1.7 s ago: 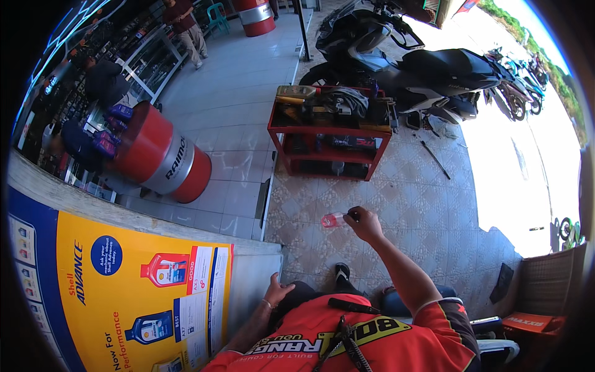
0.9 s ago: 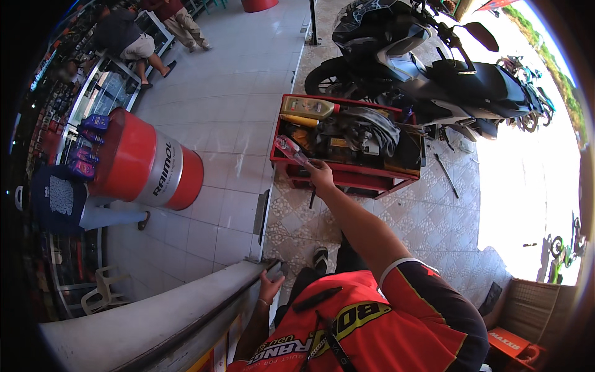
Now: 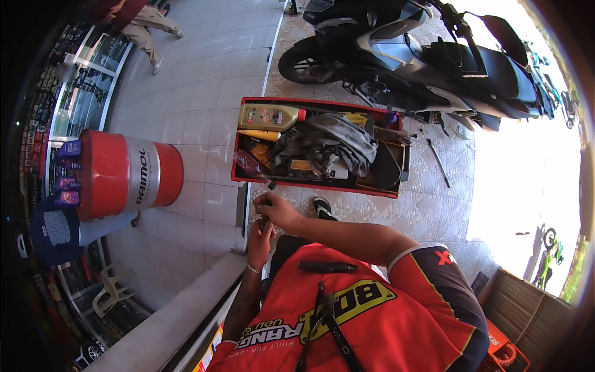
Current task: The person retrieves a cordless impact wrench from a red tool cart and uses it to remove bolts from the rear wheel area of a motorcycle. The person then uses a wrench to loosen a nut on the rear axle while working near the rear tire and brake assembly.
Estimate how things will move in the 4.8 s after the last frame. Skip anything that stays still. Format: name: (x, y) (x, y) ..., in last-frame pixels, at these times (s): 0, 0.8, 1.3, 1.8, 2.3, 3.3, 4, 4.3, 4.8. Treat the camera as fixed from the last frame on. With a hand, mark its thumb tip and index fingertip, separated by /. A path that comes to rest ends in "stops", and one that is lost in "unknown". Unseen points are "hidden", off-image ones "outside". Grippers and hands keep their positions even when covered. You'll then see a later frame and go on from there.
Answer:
cordless impact wrench: hidden hidden hidden (288, 196) (245, 218) (395, 217) (401, 222) (397, 214) (382, 229)
long metal socket: (263, 223) (280, 262) (285, 268) (259, 255) (225, 251) (301, 250) (313, 271) (314, 270) (312, 261)
left hand: (272, 224)/(273, 226) (282, 267)/(285, 272) (285, 270)/(290, 274) (259, 258)/(268, 262) (230, 260)/(235, 264) (309, 264)/(305, 252) (324, 283)/(312, 269) (324, 279)/(315, 265) (308, 266)/(310, 251)
right hand: (259, 208)/(256, 203) (279, 178)/(281, 172) (275, 167)/(279, 159) (285, 208)/(293, 192) (265, 250)/(242, 235) (386, 244)/(381, 232) (397, 248)/(387, 236) (394, 250)/(375, 231) (384, 250)/(373, 235)

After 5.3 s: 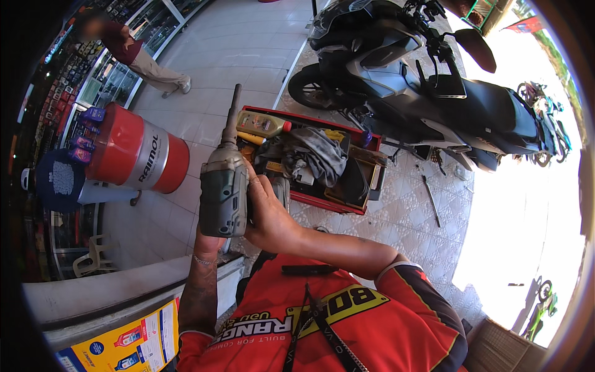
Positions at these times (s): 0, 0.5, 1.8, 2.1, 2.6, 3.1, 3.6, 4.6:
cordless impact wrench: (228, 197) (223, 173) (272, 156) (288, 158) stops
long metal socket: (232, 112) (250, 126) hidden hidden hidden hidden hidden hidden
left hand: (210, 201)/(223, 174) (237, 206)/(236, 176) (262, 209)/(255, 202) (261, 211)/(253, 204) (293, 211)/(282, 199) (327, 213)/(319, 194) (332, 218)/(327, 195) (339, 208)/(335, 198)
right hand: (242, 221)/(251, 158) (241, 201)/(248, 156) (268, 160)/(275, 149) (346, 161)/(349, 155) (350, 202)/(359, 204) (351, 202)/(359, 199) (356, 202)/(364, 202) (354, 203)/(355, 203)

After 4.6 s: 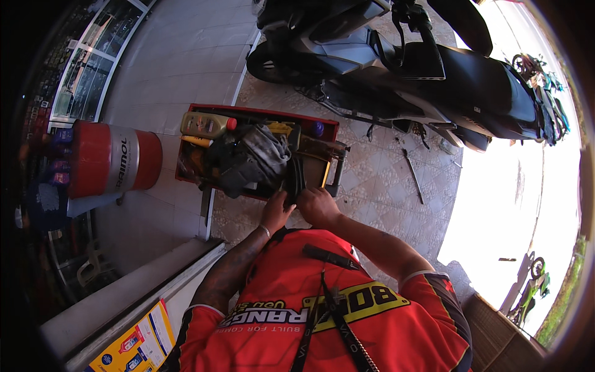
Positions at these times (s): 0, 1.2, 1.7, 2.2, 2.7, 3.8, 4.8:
black zippered tool pouch: (296, 179) (312, 175) (314, 173) (312, 180) (307, 182) (305, 180) (298, 182)
left hand: (293, 207)/(288, 197) (299, 207)/(294, 199) (301, 199)/(293, 192) (297, 197)/(289, 193) (293, 194)/(285, 191) (291, 195)/(283, 190) (282, 198)/(274, 195)
right hand: (304, 206)/(305, 205) (321, 173)/(325, 153) (312, 173)/(314, 144) (323, 186)/(327, 163) (318, 179)/(306, 168) (312, 165)/(306, 159) (308, 165)/(303, 160)

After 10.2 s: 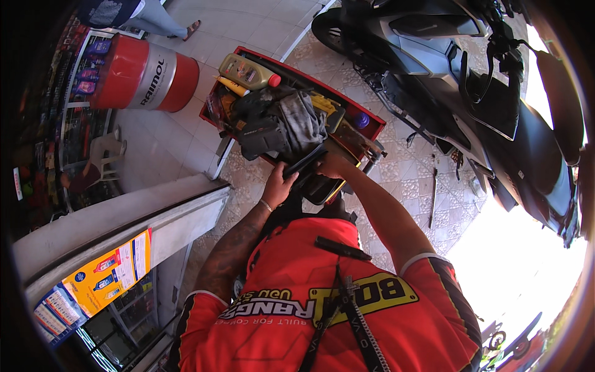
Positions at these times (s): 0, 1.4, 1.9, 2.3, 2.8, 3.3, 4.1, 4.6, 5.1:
right hand: (317, 175)/(316, 168) (315, 175)/(318, 167) (317, 172)/(318, 171) (317, 172)/(318, 167) (325, 166)/(325, 164) (328, 164)/(327, 163) (328, 161)/(325, 157) (332, 153)/(329, 149) (338, 143)/(333, 142)

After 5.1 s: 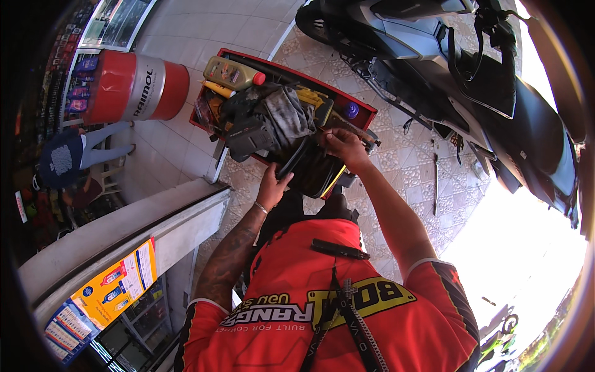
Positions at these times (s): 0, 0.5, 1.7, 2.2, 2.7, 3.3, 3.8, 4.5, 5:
cordless impact wrench: (244, 127) (244, 127) (244, 127) (244, 127) (244, 127) (244, 127) (244, 127) (243, 119) (240, 111)
left hand: (292, 174)/(283, 172) (296, 175)/(286, 168) (296, 177)/(287, 168) (296, 178)/(288, 167) (297, 181)/(291, 164) (302, 188)/(295, 167) (301, 188)/(294, 167) (308, 193)/(302, 166) (297, 197)/(295, 169)
right hand: (328, 136)/(323, 135) (298, 158)/(306, 165) (308, 154)/(311, 152) (305, 155)/(307, 152) (308, 163)/(311, 154) (309, 170)/(310, 163) (316, 163)/(318, 159) (241, 124)/(261, 115) (247, 120)/(254, 109)

